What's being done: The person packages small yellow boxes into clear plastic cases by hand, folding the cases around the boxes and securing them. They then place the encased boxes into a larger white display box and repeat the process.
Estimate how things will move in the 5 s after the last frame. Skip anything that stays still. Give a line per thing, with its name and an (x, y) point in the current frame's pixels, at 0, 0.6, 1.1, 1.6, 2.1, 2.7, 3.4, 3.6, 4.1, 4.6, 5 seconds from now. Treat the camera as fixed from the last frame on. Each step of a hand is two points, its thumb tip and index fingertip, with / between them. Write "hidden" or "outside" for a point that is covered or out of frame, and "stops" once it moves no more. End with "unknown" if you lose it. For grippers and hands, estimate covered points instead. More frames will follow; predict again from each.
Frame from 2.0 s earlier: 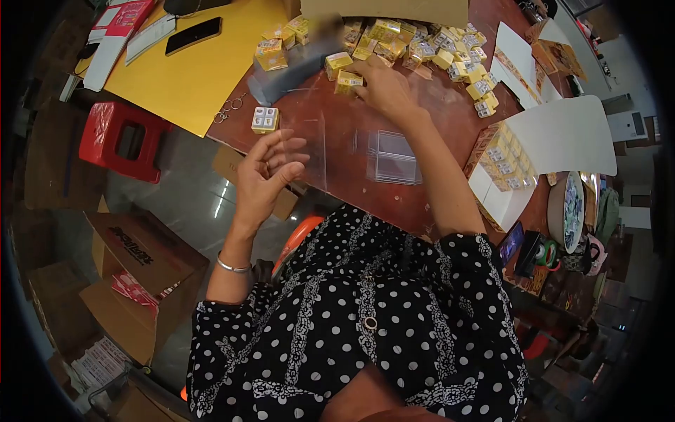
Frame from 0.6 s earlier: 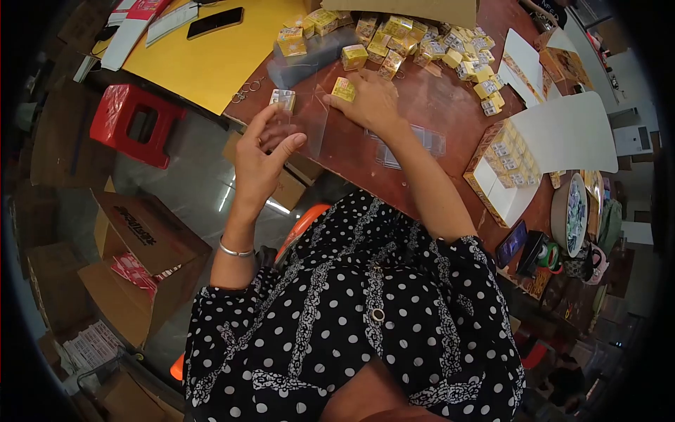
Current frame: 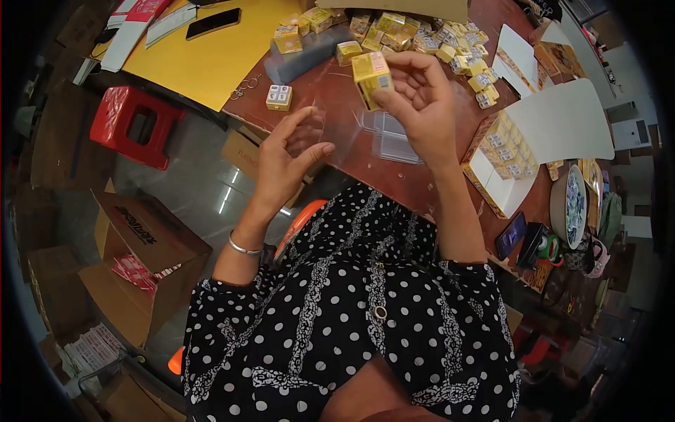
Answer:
clear plastic case: (333, 132) (374, 163) (389, 168) (400, 211) (392, 245) (384, 253) (386, 253) (386, 248) (405, 205) stops
small yellow printed box: (372, 79) (387, 135) (395, 153) (403, 203) (393, 241) (385, 253) (387, 250) (387, 246) (405, 198) stops
left hand: (331, 148)/(315, 110) (368, 171)/(355, 130) (383, 180)/(372, 133) (398, 217)/(397, 184) (389, 234)/(390, 220) (384, 244)/(385, 237) (379, 245)/(386, 235) (375, 256)/(389, 234) (392, 208)/(400, 183) (398, 206)/(399, 175) (393, 205)/(393, 177)
right hand: (379, 91)/(389, 58) (389, 145)/(394, 119) (398, 158)/(403, 140) (409, 209)/(412, 181) (401, 242)/(406, 228) (393, 245)/(396, 240) (396, 244)/(398, 236) (395, 245)/(398, 237) (544, 228)/(543, 223) (543, 263)/(540, 265) (536, 260)/(532, 261)

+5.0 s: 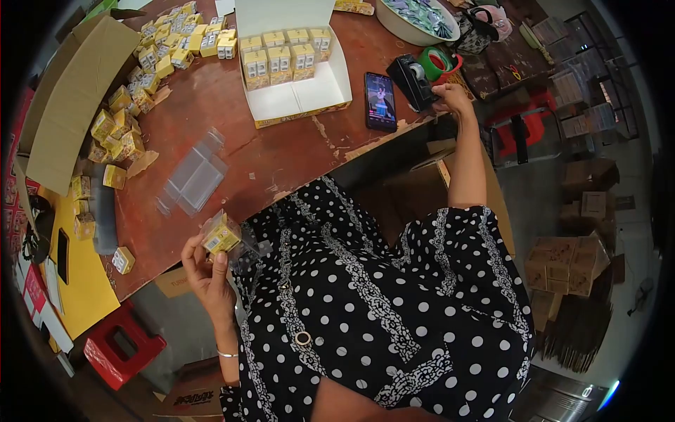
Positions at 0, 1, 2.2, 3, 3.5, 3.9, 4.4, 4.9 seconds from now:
clear plastic case: (228, 238) (234, 226) (217, 222) (217, 230) (217, 237) (205, 232) (215, 236) (201, 234)
small yellow printed box: (221, 235) (229, 222) (216, 221) (212, 234) (210, 246) (209, 244) (220, 244) (208, 246)
left hand: (219, 253)/(198, 233) (230, 241)/(209, 218) (239, 239)/(218, 224) (225, 242)/(188, 210) (225, 262)/(204, 220) (220, 251)/(175, 222) (223, 247)/(194, 219) (215, 249)/(170, 216)
right hand: (431, 87)/(430, 92) (442, 96)/(443, 98) (233, 214)/(224, 201) (242, 235)/(206, 215) (226, 197)/(220, 184) (193, 189)/(180, 160) (221, 228)/(205, 200) (209, 219)/(197, 200)

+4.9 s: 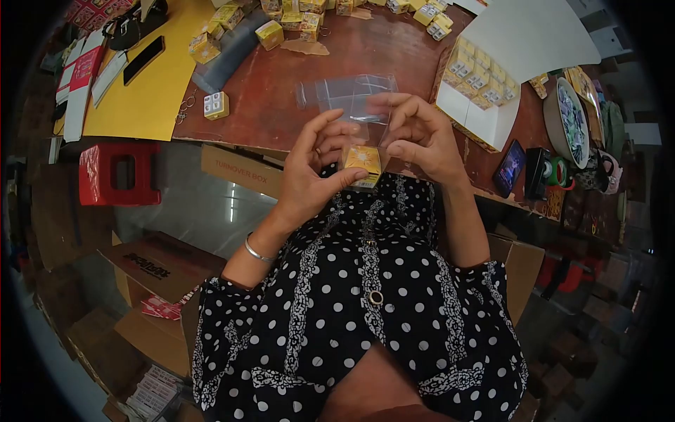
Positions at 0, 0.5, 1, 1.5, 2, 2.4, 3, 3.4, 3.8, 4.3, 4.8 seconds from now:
clear plastic case: (365, 151) (352, 147) (322, 135) (292, 127) (302, 129) (298, 131) (311, 140) (294, 130) (316, 125) (338, 138) (328, 140)
small yellow printed box: (361, 165) (348, 156) (320, 140) (294, 139) (302, 143) (298, 144) (310, 155) (298, 147) (320, 140) (338, 150) (328, 150)
yellow keychain toy with white buttons: hidden hidden hidden hidden outside outside (384, 52) (391, 52) (391, 18) (390, 59) (449, 116)
left hand: (366, 173)/(343, 111) (354, 167)/(339, 115) (336, 146)/(312, 106) (296, 140)/(273, 108) (304, 141)/(285, 111) (301, 143)/(282, 110) (311, 152)/(292, 114) (297, 152)/(273, 115) (320, 146)/(295, 107) (342, 158)/(317, 116) (332, 158)/(308, 118)
right hand: (390, 147)/(386, 123) (390, 145)/(392, 123) (333, 124)/(337, 107) outside outside outside (371, 45)/(385, 35) (391, 57)/(399, 42) (414, 46)/outside (410, 90)/(412, 45) (453, 107)/(444, 94)

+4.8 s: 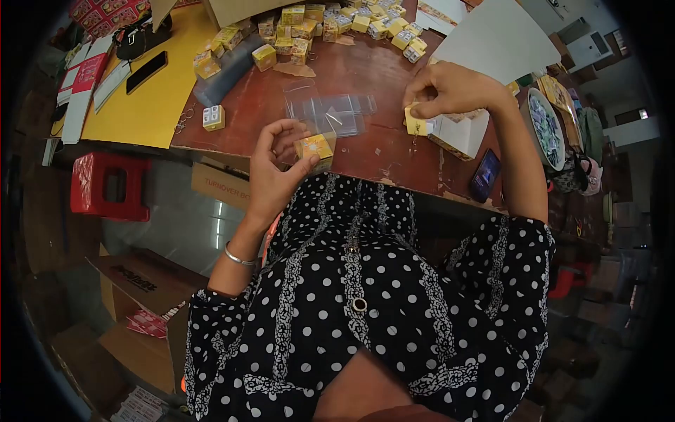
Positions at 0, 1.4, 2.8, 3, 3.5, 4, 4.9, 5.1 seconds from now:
clear plastic case: (314, 142) (317, 150) (337, 168) (334, 172) (350, 182) (357, 221) (355, 226) (356, 227)
small yellow printed box: (314, 151) (318, 157) (334, 171) (332, 176) (349, 201) (355, 236) stops
yellow keychain toy with white buttons: (419, 120) (378, 138) (357, 130) (344, 144) (350, 175) (358, 214) (356, 222) (357, 223)
left hand: (318, 157)/(298, 124) (317, 160)/(302, 130) (337, 177)/(325, 141) (336, 178)/(323, 143) (346, 190)/(336, 153) (350, 215)/(350, 199) (351, 209)/(354, 205) (353, 208)/(354, 205)
right hand: (422, 111)/(414, 103) (385, 149)/(394, 140) (365, 139)/(379, 114) (352, 153)/(354, 126) (364, 177)/(366, 146) (367, 210)/(367, 200) (363, 207)/(362, 205) (364, 206)/(364, 205)

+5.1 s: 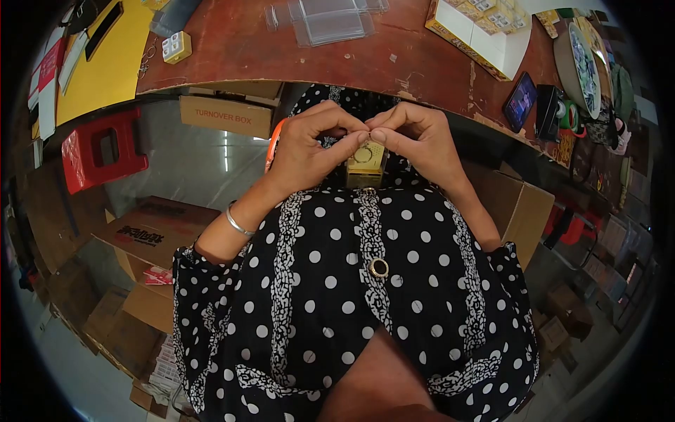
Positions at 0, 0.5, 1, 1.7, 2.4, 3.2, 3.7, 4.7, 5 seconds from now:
clear plastic case: (366, 160) (369, 162) (376, 124) (375, 122) (384, 114) (397, 75) (403, 86) (412, 124) (400, 119)
small yellow printed box: (365, 178) (365, 179) (373, 144) (372, 141) (383, 134) (395, 122) (404, 114) (418, 116) (402, 112)
yellow keychain toy with white buttons: (367, 155) (370, 156) (375, 111) (375, 111) (383, 101) (396, 70) (403, 78) (401, 140) (395, 138)
left hand: (361, 136)/(363, 131) (362, 159)/(368, 136) (358, 119)/(357, 101) (358, 118)/(356, 99) (368, 113)/(369, 91) (388, 99)/(401, 82) (396, 103)/(399, 81) (403, 136)/(412, 100) (388, 135)/(388, 95)
right hand: (377, 133)/(376, 131) (383, 151)/(385, 143) (575, 140)/(571, 139) (563, 137)/(558, 135) (558, 145)/(556, 147) (418, 91)/(413, 85) (420, 88)/(438, 74) (437, 134)/(443, 70) (575, 124)/(571, 128)

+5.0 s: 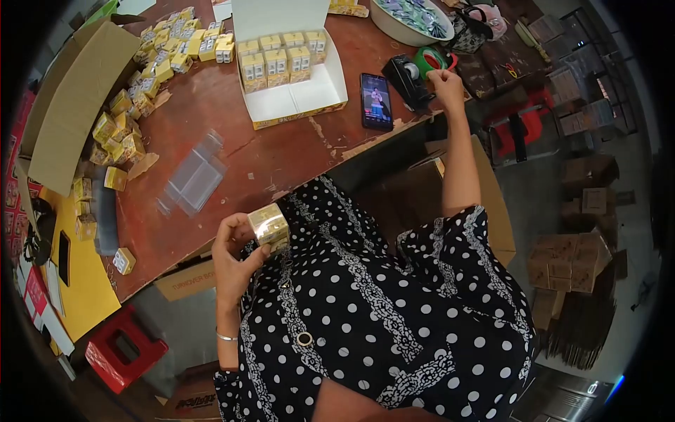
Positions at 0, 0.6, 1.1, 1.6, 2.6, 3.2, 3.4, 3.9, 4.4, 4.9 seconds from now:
clear plastic case: (270, 228) (273, 225) (274, 224) (250, 208) (249, 216) (258, 208) (281, 207) (338, 53) (320, 57) (305, 61)
small yellow printed box: (268, 223) (272, 220) (273, 218) (253, 202) (248, 208) (277, 213) (296, 216) (334, 64) (319, 66) (305, 71)
yellow keychain toy with white buttons: (277, 243) (280, 240) (283, 239) (242, 225) (262, 231) (244, 200) (269, 197) (342, 46) (320, 52) (305, 55)
left hand: (270, 246)/(252, 219) (275, 242)/(255, 215) (276, 242)/(256, 213) (261, 229)/(231, 209) (262, 229)/(235, 209) (267, 235)/(272, 228) (284, 235)/(295, 231) (261, 211)/(259, 191) (259, 205)/(256, 189) (188, 178)/(168, 160)
right hand: (431, 67)/(432, 73) (430, 84)/(429, 86) (432, 98)/(432, 102) (361, 116)/(355, 109) (267, 213)/(248, 197) (281, 163)/(266, 177) (279, 184)/(264, 182) (352, 64)/(357, 43) (336, 63)/(334, 42) (323, 60)/(320, 40)

